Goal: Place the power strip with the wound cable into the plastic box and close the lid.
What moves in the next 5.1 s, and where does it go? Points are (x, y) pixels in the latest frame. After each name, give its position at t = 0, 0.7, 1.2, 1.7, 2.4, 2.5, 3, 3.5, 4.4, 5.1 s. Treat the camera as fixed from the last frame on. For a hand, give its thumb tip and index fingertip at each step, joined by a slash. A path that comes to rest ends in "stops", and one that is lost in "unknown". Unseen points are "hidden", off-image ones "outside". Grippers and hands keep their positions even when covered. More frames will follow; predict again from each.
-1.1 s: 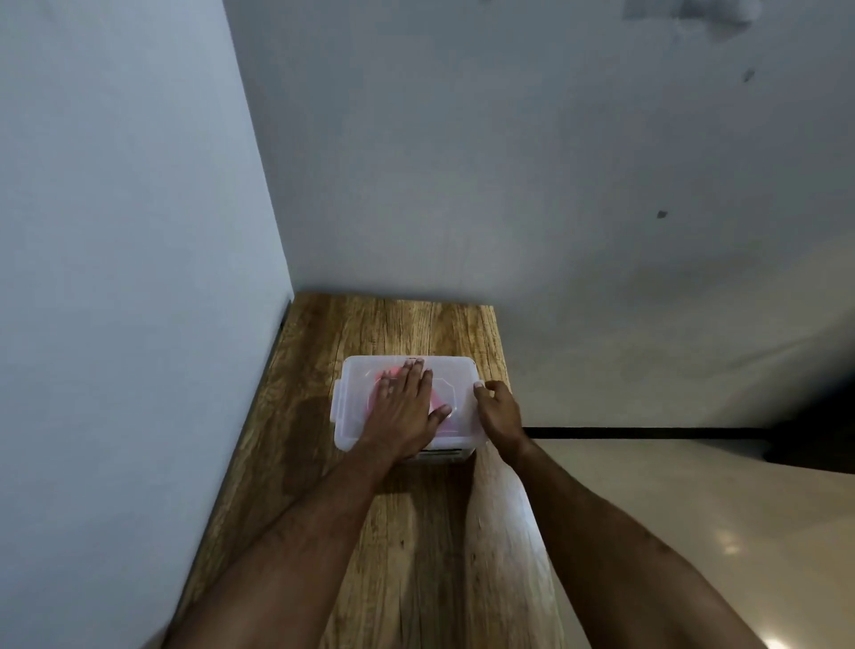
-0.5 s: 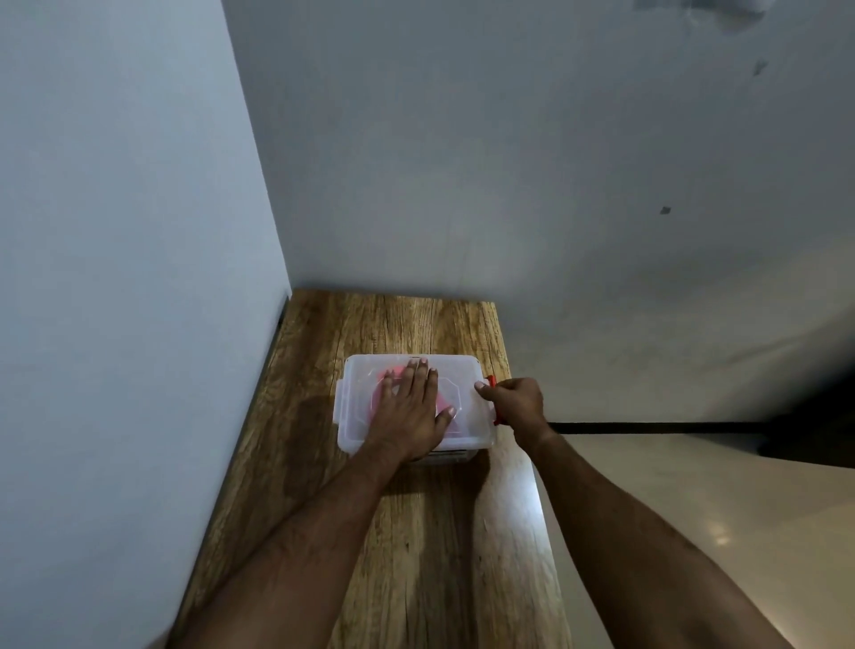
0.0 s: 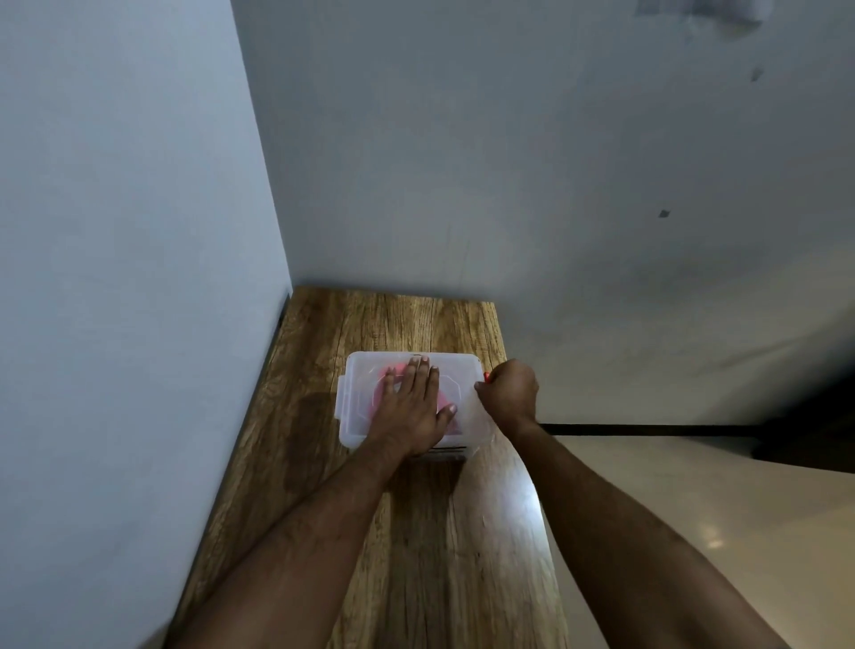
clear lidded plastic box with red latches: (413, 401) (417, 401) (417, 401) (417, 400) (415, 401) (414, 401) (418, 392) (435, 324) (437, 299) (437, 297)
left hand: (450, 403)/(432, 365) (369, 374)/(352, 350) (354, 380)/(367, 392) (360, 377)/(344, 379) (356, 363)/(346, 364) (360, 365)/(356, 374) (367, 369)/(365, 372) (391, 300)/(389, 305) (411, 281)/(397, 260) (434, 301)/(419, 275)
right hand: (480, 387)/(487, 391) (403, 386)/(418, 354) (398, 388)/(412, 359) (398, 388)/(412, 359) (458, 363)/(472, 348) (473, 365)/(486, 357) (471, 373)/(474, 362) (485, 310)/(488, 306) (462, 287)/(483, 269) (441, 302)/(455, 282)

